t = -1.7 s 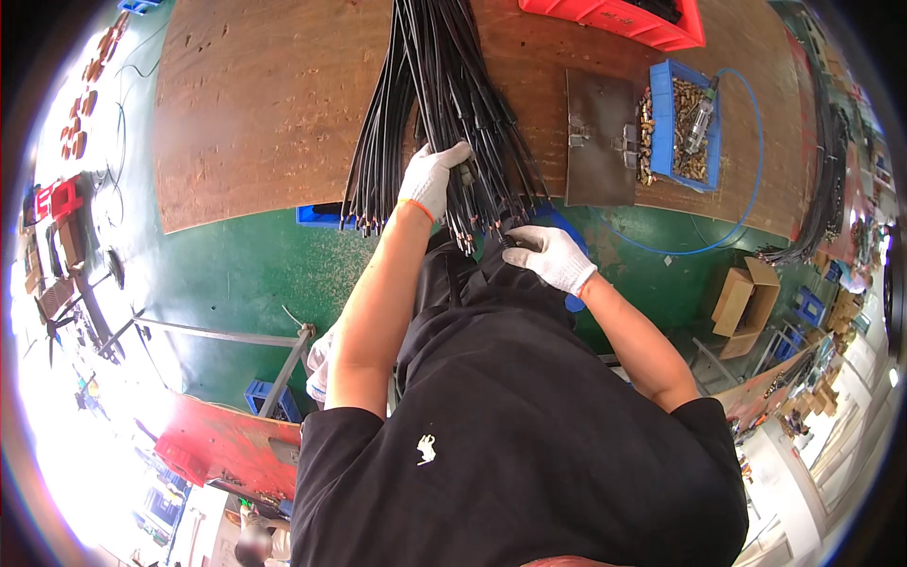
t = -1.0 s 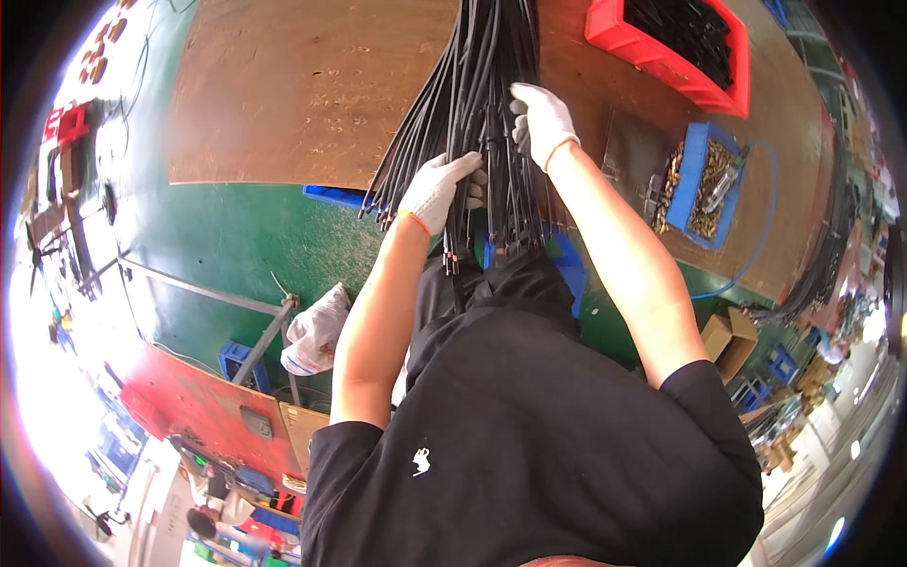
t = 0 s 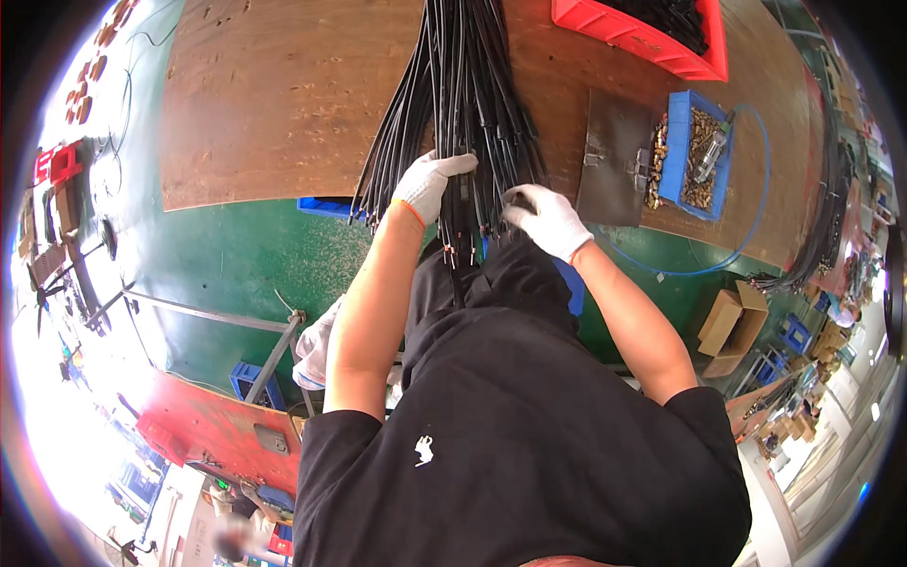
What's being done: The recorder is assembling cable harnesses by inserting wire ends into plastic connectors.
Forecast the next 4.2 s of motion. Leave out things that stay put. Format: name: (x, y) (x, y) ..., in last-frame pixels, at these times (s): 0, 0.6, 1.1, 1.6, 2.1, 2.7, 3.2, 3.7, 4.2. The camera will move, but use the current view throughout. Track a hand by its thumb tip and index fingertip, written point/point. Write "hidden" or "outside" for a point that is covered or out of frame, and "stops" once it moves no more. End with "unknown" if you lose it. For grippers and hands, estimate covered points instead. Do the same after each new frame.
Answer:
bundle of black cables: (459, 88) (462, 99) (459, 77) (446, 62) (441, 49) (441, 56) (433, 54) (432, 58) (438, 53)
red plastic bin of black connectors: (645, 23) (645, 23) (645, 23) (645, 23) (645, 23) outside stops
handful of black plastic connectors: hidden hidden hidden hidden hidden hidden hidden outside (686, 3)
black plastic connector: (519, 203) (515, 257) (471, 147) hidden hidden hidden hidden hidden hidden
left hand: (473, 159)/(477, 158) (486, 154)/(485, 153) (455, 153)/(452, 159) (444, 167)/(444, 169) (436, 173)/(438, 180) stops
right hand: (512, 213)/(513, 197) (514, 278)/(509, 249) (473, 161)/(492, 146) (560, 98)/(559, 93) (655, 15)/outside (701, 11)/outside outside/(681, 4) outside (677, 2)/(678, 1)

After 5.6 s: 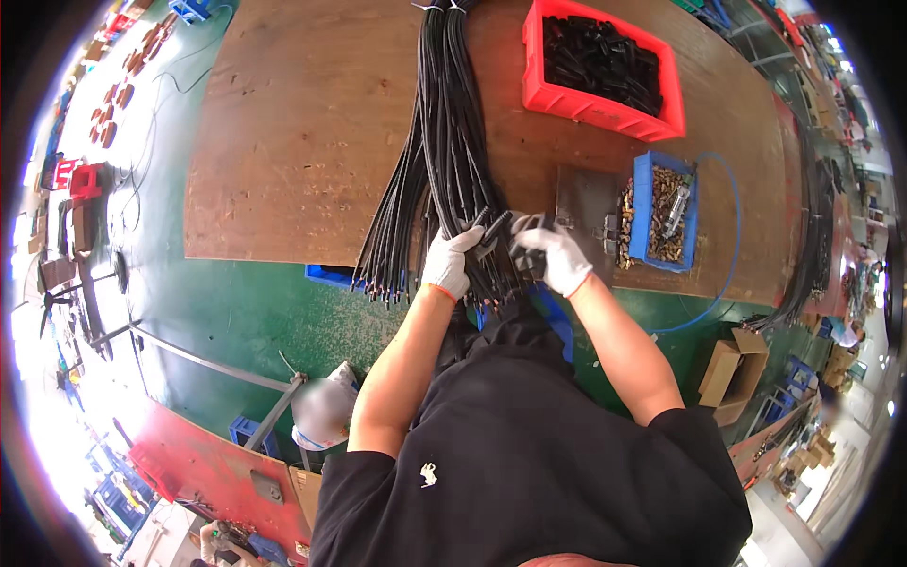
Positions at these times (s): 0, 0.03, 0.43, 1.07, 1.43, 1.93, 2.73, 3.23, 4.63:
bundle of black cables: (446, 149) (444, 151) (446, 152) (446, 156) (448, 161) (446, 168) (440, 154) stops
handful of black plastic connectors: (529, 244) (522, 246) (500, 235) (520, 273) (539, 309) (547, 320) (485, 188) (536, 309) (505, 200)
left hand: (482, 227)/(475, 224) (485, 228)/(481, 225) (482, 238)/(486, 230) (464, 238)/(468, 240) (476, 231)/(477, 233) (482, 232)/(482, 233) (442, 234)/(448, 243) (478, 229)/(476, 235) (447, 235)/(452, 238)
right hand: (530, 223)/(526, 219) (519, 234)/(515, 230) (494, 239)/(482, 233) (519, 294)/(502, 286) (541, 329)/(523, 317) (545, 343)/(529, 331) (473, 194)/(468, 192) (540, 330)/(527, 321) (490, 201)/(483, 198)

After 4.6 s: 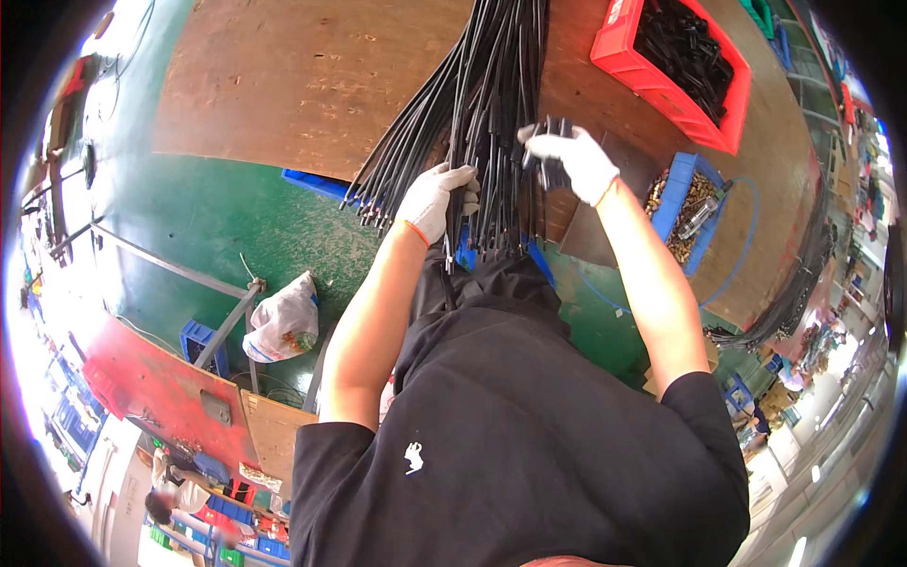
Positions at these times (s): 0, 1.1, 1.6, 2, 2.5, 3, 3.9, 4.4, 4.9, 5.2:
handful of black plastic connectors: (551, 150) (545, 271) (542, 261) (540, 202) (537, 140) (538, 223) (559, 280) (556, 274) (533, 208) (534, 216)
left hand: (474, 167)/(477, 173) (526, 176)/(520, 176) (534, 179)/(528, 179) (530, 177)/(526, 182) (491, 163)/(498, 181) (504, 170)/(503, 175) (518, 161)/(517, 171) (530, 164)/(526, 171) (543, 178)/(536, 191) (534, 170)/(539, 180)
right hand: (536, 147)/(526, 140) (534, 295)/(530, 283) (531, 281)/(528, 273) (528, 207)/(519, 201) (517, 127)/(518, 132) (523, 242)/(525, 240) (549, 298)/(554, 288) (544, 292)/(549, 286) (517, 215)/(509, 206) (547, 183)/(519, 205)

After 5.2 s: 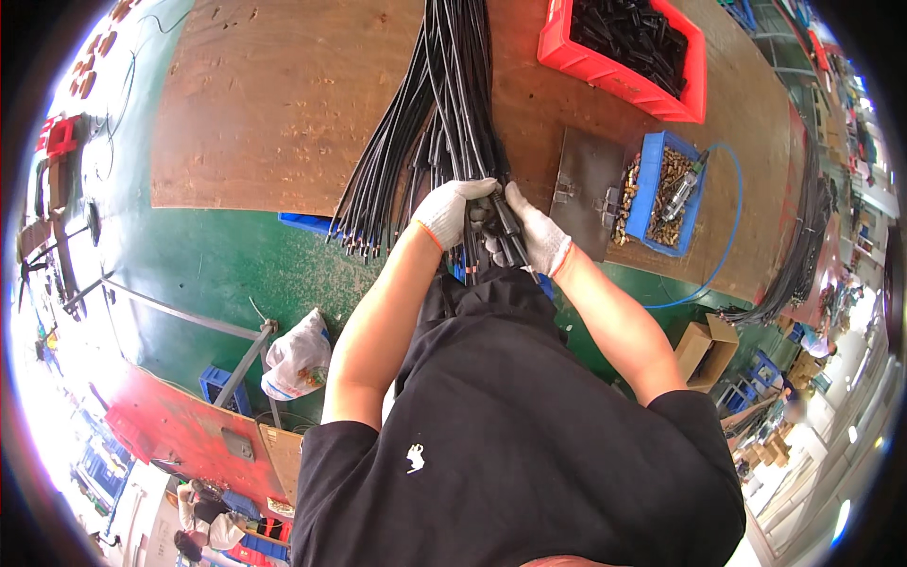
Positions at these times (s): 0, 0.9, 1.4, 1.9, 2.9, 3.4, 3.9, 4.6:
handful of black plastic connectors: (502, 224) (495, 243) (509, 202) (474, 186) (501, 208) (534, 259) (516, 259) (477, 194)
left hand: (494, 180)/(500, 189) (480, 154)/(471, 137) (469, 176)/(464, 184) (471, 189)/(470, 184) (455, 183)/(460, 186) (476, 177)/(479, 187) (488, 184)/(489, 184) (466, 210)/(454, 212)
right hand: (508, 190)/(486, 216) (477, 249)/(475, 250) (489, 188)/(492, 206) (467, 184)/(466, 173) (494, 207)/(491, 196) (527, 268)/(523, 255) (503, 266)/(500, 262) (457, 182)/(454, 187)

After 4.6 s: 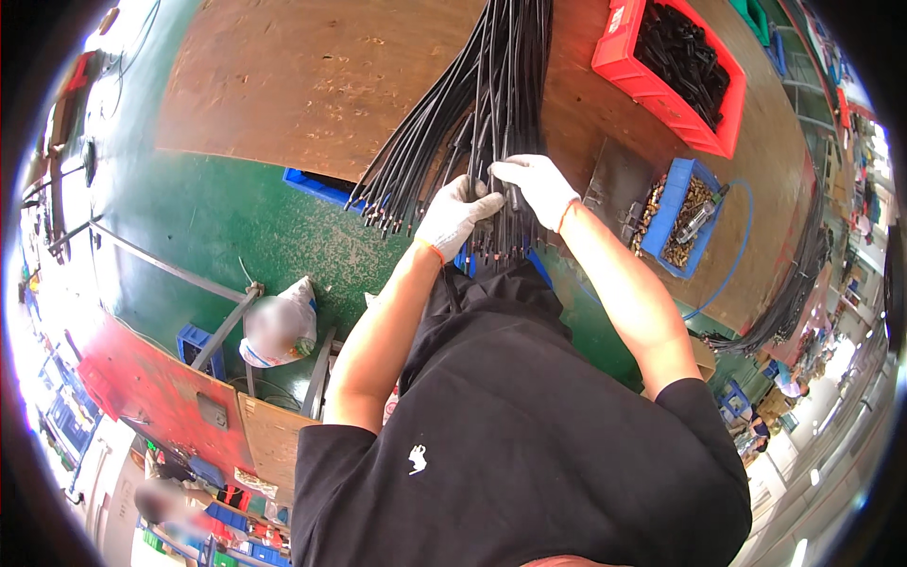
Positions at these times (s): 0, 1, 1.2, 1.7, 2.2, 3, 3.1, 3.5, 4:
handful of black plastic connectors: (516, 184) (534, 189) (549, 196) (577, 246) (578, 247) (526, 166) (526, 152) (560, 188) (564, 220)
left hand: (505, 198)/(491, 197) (522, 187)/(517, 188) (521, 184)/(520, 198) (539, 163)/(546, 167) (551, 161)/(557, 166) (519, 230)/(512, 225) (514, 226)/(499, 216) (431, 160)/(403, 130) (429, 155)/(411, 146)
right hand: (499, 168)/(492, 172) (528, 162)/(525, 156) (543, 181)/(539, 175) (570, 257)/(567, 235) (571, 259)/(568, 234) (509, 147)/(506, 148) (512, 129)/(512, 131) (567, 169)/(559, 155) (569, 203)/(564, 187)

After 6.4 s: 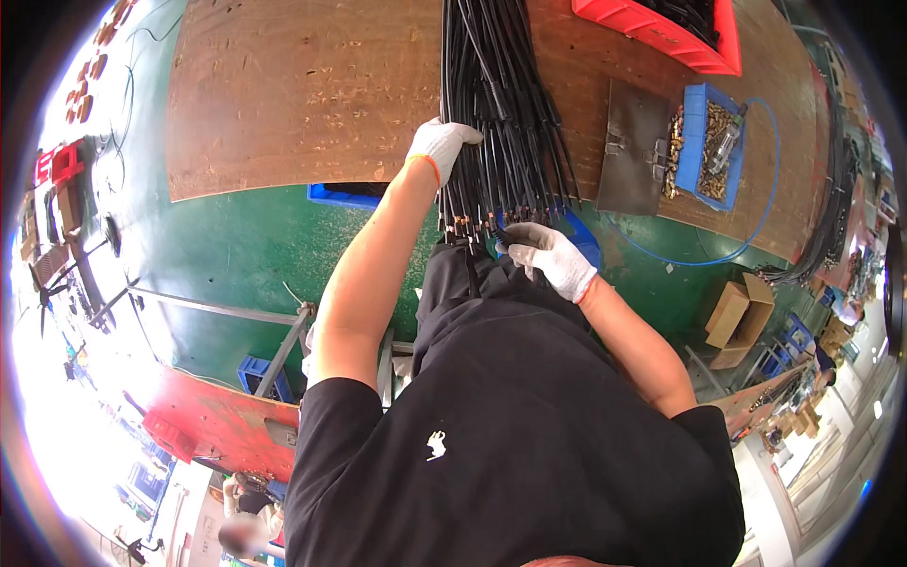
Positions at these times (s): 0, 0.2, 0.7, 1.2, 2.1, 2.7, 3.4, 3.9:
bundle of black cables: (490, 85) (491, 83) (489, 76) (478, 58) (476, 57) (479, 62) (489, 75) (484, 74)
handful of black plastic connectors: (520, 248) (513, 255) (505, 236) (486, 196) (451, 130) (463, 139) (507, 238) (498, 223)
left hand: (479, 135)/(477, 129) (481, 137)/(475, 124) (478, 138)/(468, 129) (433, 130)/(429, 130) (443, 129)/(446, 128) (448, 138)/(455, 139) (470, 139)/(469, 131) (474, 141)/(473, 133)
right hand: (515, 247)/(506, 234) (512, 248)/(502, 241) (490, 226)/(488, 227) (434, 158)/(433, 164) (453, 115)/(452, 105) (479, 122)/(491, 132) (498, 254)/(497, 235) (484, 232)/(488, 222)

